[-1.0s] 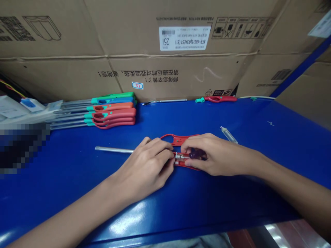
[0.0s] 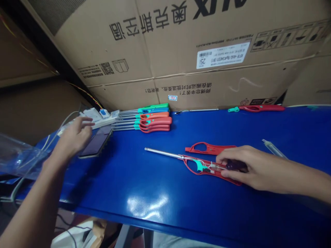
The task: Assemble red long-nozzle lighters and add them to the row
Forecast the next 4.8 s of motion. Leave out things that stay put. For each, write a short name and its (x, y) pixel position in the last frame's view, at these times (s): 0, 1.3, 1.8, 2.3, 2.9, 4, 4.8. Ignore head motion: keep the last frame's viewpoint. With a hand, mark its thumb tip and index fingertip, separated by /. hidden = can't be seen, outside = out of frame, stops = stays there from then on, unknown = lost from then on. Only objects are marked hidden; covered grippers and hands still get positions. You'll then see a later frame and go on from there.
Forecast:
red long-nozzle lighter: (205, 167) (213, 168) (212, 168) (213, 168) (217, 168) (208, 159) (209, 158)
red lighter casing half: (211, 149) (211, 149) (211, 149) (211, 149) (211, 149) (221, 138) (220, 138)
small purple screwdriver: (235, 165) (231, 166) (230, 166) (230, 164) (243, 148) (239, 140) (242, 140)
right hand: (221, 170)/(218, 169) (225, 170)/(228, 174) (225, 170)/(227, 173) (222, 169)/(217, 168) (224, 161)/(224, 155) (228, 140)/(222, 138) (228, 143)/(227, 139)

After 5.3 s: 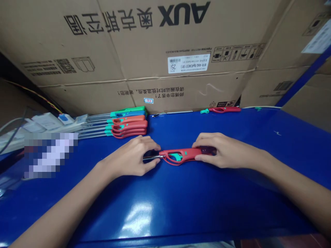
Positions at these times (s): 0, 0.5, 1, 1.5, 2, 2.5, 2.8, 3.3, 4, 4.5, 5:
small purple screwdriver: (208, 149) (206, 152) (204, 152) (205, 151) (204, 152) (205, 152) (205, 151) (203, 150) (199, 143) (195, 137) (195, 137)
left hand: (159, 159)/(161, 153) (159, 157)/(160, 157) (159, 157)/(160, 157) (160, 157)/(160, 157) (160, 157)/(161, 157) (161, 157)/(162, 157) (161, 156)/(162, 158) (162, 157)/(164, 157) (160, 147)/(169, 148) (164, 147)/(172, 148) (168, 150)/(172, 147)
right hand: (196, 157)/(192, 151) (195, 158)/(190, 152) (194, 159)/(190, 152) (195, 158)/(191, 152) (194, 159)/(190, 153) (196, 158)/(192, 152) (194, 159)/(192, 153) (194, 158)/(192, 152) (188, 162)/(182, 141) (185, 173)/(172, 153) (185, 172)/(173, 151)

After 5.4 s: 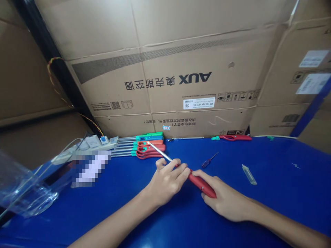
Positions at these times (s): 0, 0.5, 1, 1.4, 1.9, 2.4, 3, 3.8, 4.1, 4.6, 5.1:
red long-nozzle lighter: (195, 180) (196, 181) (206, 192) (207, 194) (208, 196) (196, 185) (205, 162) (204, 164) (202, 163) (203, 164) (216, 179)
green nozzle collar: (214, 138) (214, 138) (214, 138) (211, 138) (188, 169) (172, 154) (162, 147) (168, 151) (167, 151) (167, 153) (168, 154)
left hand: (187, 172)/(189, 170) (187, 173)/(189, 173) (192, 191)/(195, 184) (195, 190)/(195, 188) (186, 168)/(182, 159) (172, 157)/(172, 151) (161, 144)/(162, 144) (167, 148)/(166, 145) (167, 146)/(166, 147) (168, 149)/(167, 146) (170, 156)/(168, 148)
right hand: (203, 196)/(190, 175) (205, 199)/(191, 176) (217, 142)/(215, 139) (206, 140)/(207, 137) (188, 172)/(185, 170) (191, 189)/(193, 185) (196, 159)/(196, 168) (195, 161)/(195, 167) (196, 161)/(197, 166) (196, 162)/(195, 167) (197, 167)/(209, 178)

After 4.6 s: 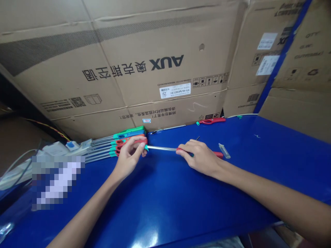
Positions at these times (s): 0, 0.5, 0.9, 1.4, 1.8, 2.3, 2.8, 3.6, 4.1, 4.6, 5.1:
red long-nozzle lighter: (184, 151) (196, 163) (192, 163) (185, 151) (184, 152) (197, 165) (188, 163) (181, 159) (185, 155) (192, 155) (193, 153)
green nozzle collar: (146, 147) (147, 149) (147, 150) (149, 152) (151, 151) (148, 151) (145, 150) (134, 135) (177, 96) (179, 95) (182, 93)
left hand: (147, 143)/(146, 140) (150, 150)/(148, 142) (150, 152)/(150, 150) (153, 146)/(149, 159) (153, 148)/(152, 154) (153, 152)/(152, 150) (151, 153)/(150, 150) (139, 134)/(152, 135) (185, 86)/(183, 105) (189, 83)/(186, 104) (193, 87)/(195, 101)
right hand: (178, 151)/(178, 155) (178, 155)/(190, 163) (178, 155)/(189, 164) (179, 151)/(181, 155) (179, 152)/(181, 158) (177, 157)/(186, 167) (176, 156)/(186, 167) (176, 151)/(175, 157) (189, 135)/(186, 149) (188, 151)/(191, 163) (190, 148)/(187, 153)

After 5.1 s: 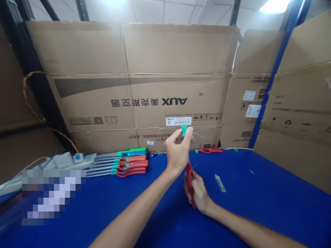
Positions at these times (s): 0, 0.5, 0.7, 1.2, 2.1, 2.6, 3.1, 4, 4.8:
red long-nozzle lighter: (190, 179) (190, 179) (190, 178) (189, 178) (189, 180) (188, 179) (189, 179) (190, 179) (192, 173)

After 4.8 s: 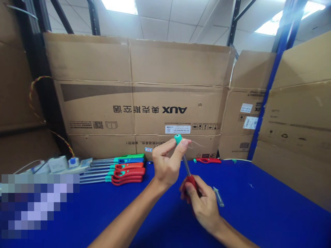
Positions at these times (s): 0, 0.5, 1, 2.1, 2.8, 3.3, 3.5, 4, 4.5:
red long-nozzle lighter: (190, 185) (199, 201) (204, 203) (195, 179) (206, 206) (195, 187) (194, 181) (195, 190) (197, 205)
green nozzle collar: (178, 139) (178, 140) (178, 142) (194, 154) (197, 152) (198, 152) (197, 151) (194, 143) (187, 146)
left hand: (186, 141)/(194, 143) (186, 144)/(195, 150) (184, 144)/(195, 139) (207, 159)/(213, 160) (202, 159)/(212, 151) (210, 165)/(216, 155) (210, 161)/(215, 154) (206, 152)/(205, 145) (199, 152)/(204, 147)
right hand: (185, 182)/(182, 190) (200, 192)/(194, 206) (201, 188)/(200, 206) (191, 181)/(189, 181) (209, 200)/(203, 212) (195, 187)/(188, 193) (192, 182)/(186, 185) (192, 190)/(188, 195) (196, 203)/(190, 210)

